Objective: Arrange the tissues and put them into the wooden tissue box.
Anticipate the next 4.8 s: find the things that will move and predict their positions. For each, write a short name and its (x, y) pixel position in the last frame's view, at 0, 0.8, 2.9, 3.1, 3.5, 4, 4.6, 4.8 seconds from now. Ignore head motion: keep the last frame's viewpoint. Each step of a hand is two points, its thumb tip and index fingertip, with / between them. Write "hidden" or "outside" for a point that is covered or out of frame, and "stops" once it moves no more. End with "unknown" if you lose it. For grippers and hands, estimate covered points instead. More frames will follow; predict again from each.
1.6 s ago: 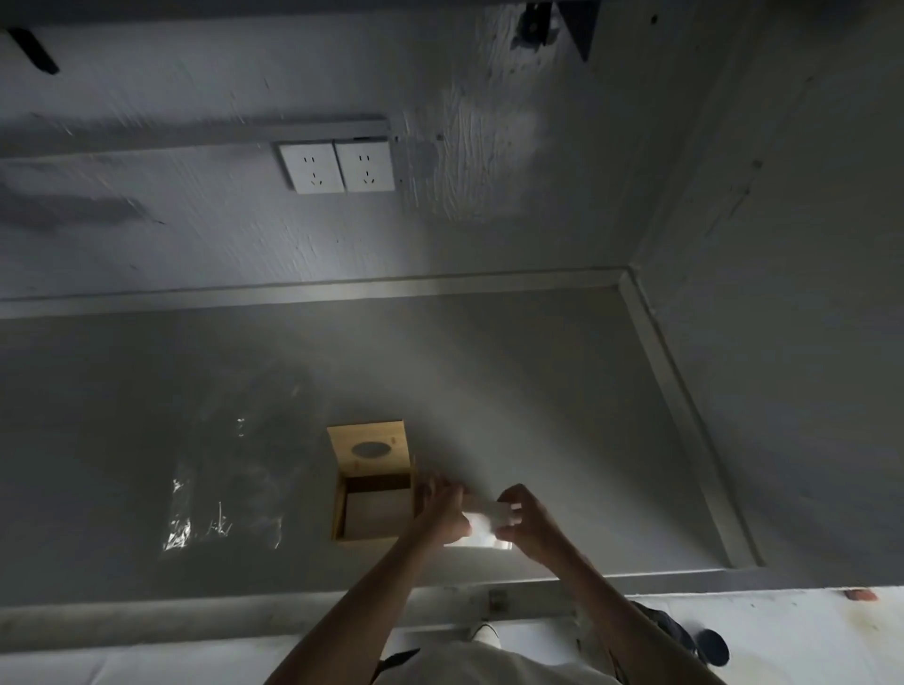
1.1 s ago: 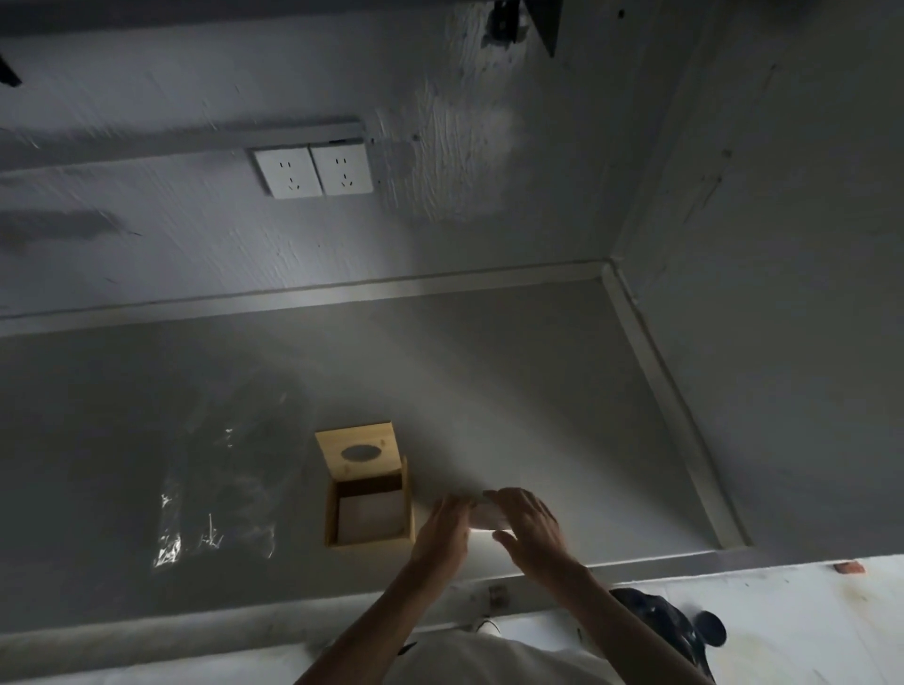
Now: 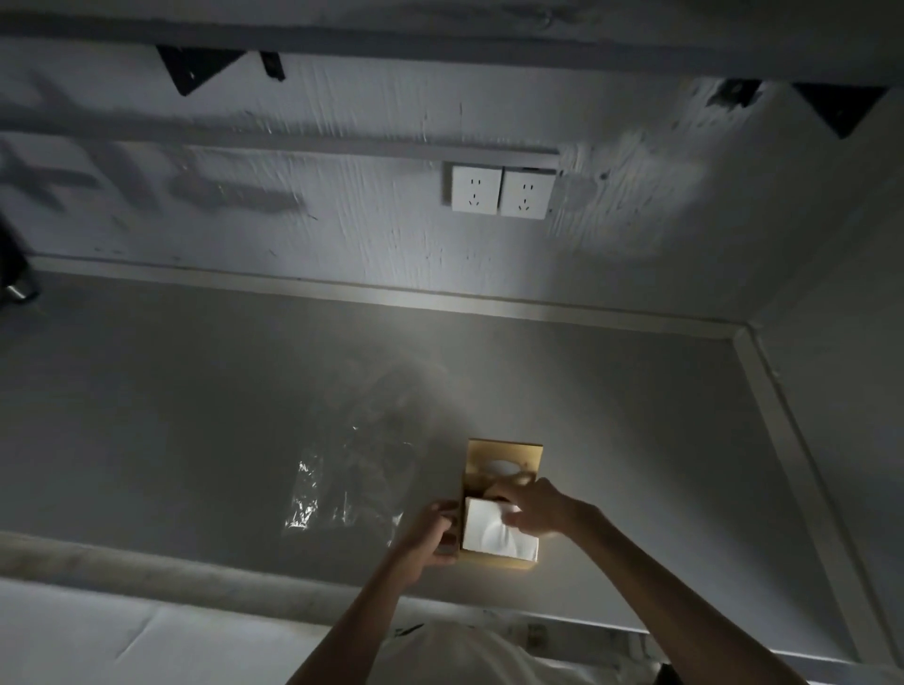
left hand: (450, 526)/(465, 509) (462, 539)/(466, 509) (471, 520)/(464, 510) (468, 522)/(456, 497) (466, 520)/(459, 509) (453, 446)/(454, 473) (464, 518)/(473, 505) (476, 519)/(480, 513)
right hand: (504, 510)/(487, 491) (498, 523)/(497, 512) (519, 540)/(521, 510) (523, 543)/(526, 508) (528, 527)/(522, 510) (569, 454)/(531, 471) (523, 520)/(522, 485) (526, 525)/(536, 489)

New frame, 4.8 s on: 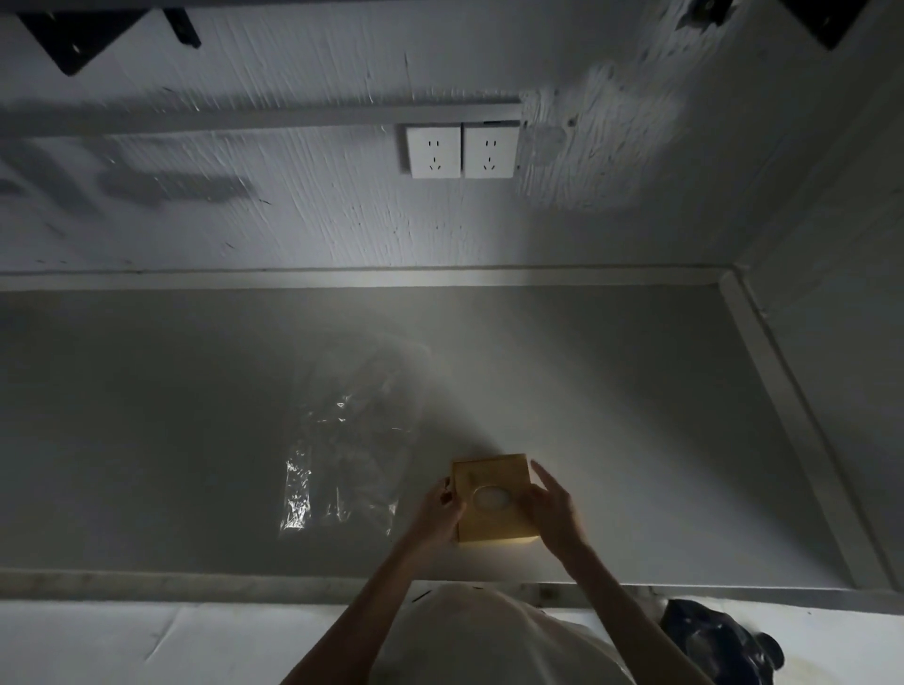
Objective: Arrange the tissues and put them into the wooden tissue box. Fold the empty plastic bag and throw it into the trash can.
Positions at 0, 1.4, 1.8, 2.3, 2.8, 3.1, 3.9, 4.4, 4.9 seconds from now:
wooden tissue box with hinged lid: (494, 500) (531, 431) stops
clear plastic bag: (353, 438) (353, 438) (341, 438) (344, 414) (389, 545) (512, 633) (526, 562) outside hidden
left hand: (471, 501)/(474, 493) (286, 458)/(293, 463) (292, 495)/(275, 507) (277, 454)/(266, 458) (319, 579)/(293, 543) (497, 546)/(508, 516) (467, 426)/(482, 376) outside/(720, 616) unknown
right hand: (523, 498)/(531, 461) (457, 472)/(444, 476) (386, 505)/(381, 503) (414, 444)/(434, 430) (485, 537)/(481, 518) (532, 556)/(507, 533) (680, 620)/(801, 580) outside unknown

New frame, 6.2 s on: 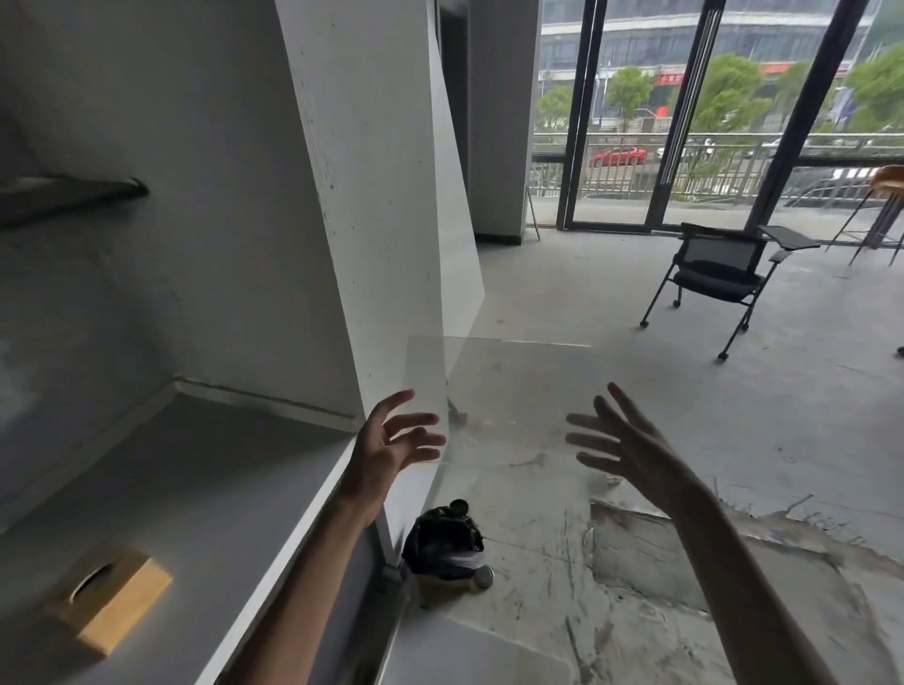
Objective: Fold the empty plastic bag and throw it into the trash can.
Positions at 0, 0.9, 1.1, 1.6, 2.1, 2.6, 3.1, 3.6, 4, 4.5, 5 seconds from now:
clear plastic bag: (506, 421) (522, 388) (514, 382) (544, 420) (544, 452) (517, 471) (518, 489) (532, 481) (539, 489) (528, 442) (509, 503)
left hand: (429, 435)/(417, 396) (451, 416)/(437, 395) (504, 440)/(496, 415) (464, 428)/(458, 384) (490, 423)/(493, 411) (480, 424)/(472, 405) (464, 450)/(470, 443) (474, 469)/(475, 458) (462, 446)/(482, 439) (467, 457)/(454, 437) (461, 486)/(463, 489)
right hand: (592, 401)/(607, 378) (589, 365)/(623, 320) (579, 373)/(611, 328) (599, 386)/(604, 323) (610, 374)/(619, 331) (575, 460)/(561, 442) (571, 465)/(555, 446) (586, 453)/(570, 431) (605, 440)/(588, 456) (633, 436)/(610, 421) (530, 471)/(523, 440)

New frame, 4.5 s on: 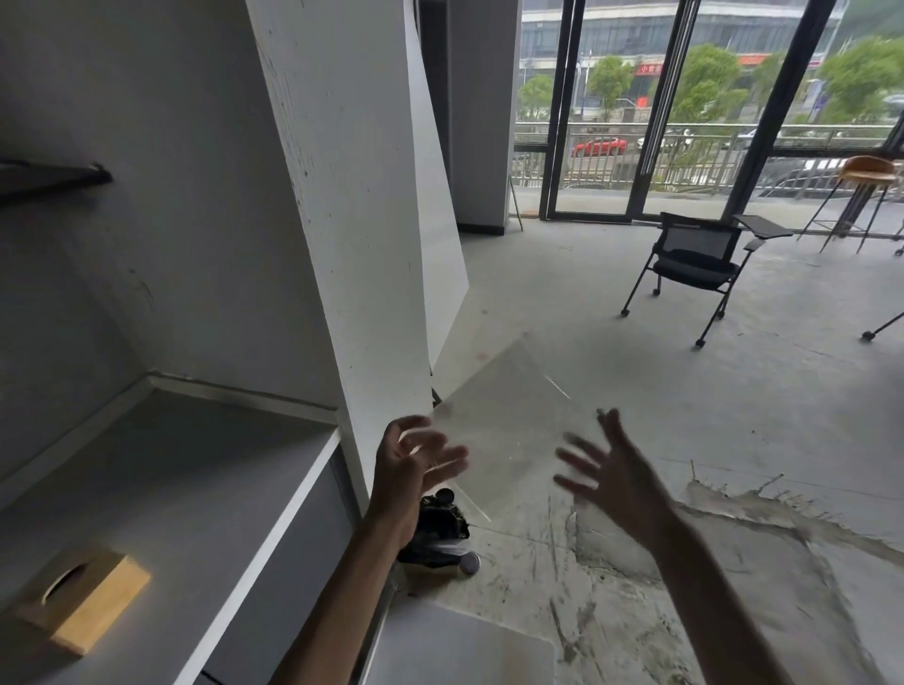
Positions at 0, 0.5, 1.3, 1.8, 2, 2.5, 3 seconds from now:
clear plastic bag: (506, 427) (487, 487) (434, 454) (420, 497) (426, 522) (434, 538) (416, 513)
left hand: (445, 443)/(433, 424) (439, 472)/(442, 476) (402, 441)/(400, 418) (400, 488)/(398, 481) (397, 525)/(395, 521) (405, 534)/(402, 525) (399, 513)/(395, 521)
right hand: (606, 418)/(586, 405) (507, 455)/(501, 426) (487, 437)/(455, 426) (436, 474)/(434, 472) (432, 512)/(427, 508) (415, 544)/(425, 540) (429, 505)/(427, 509)

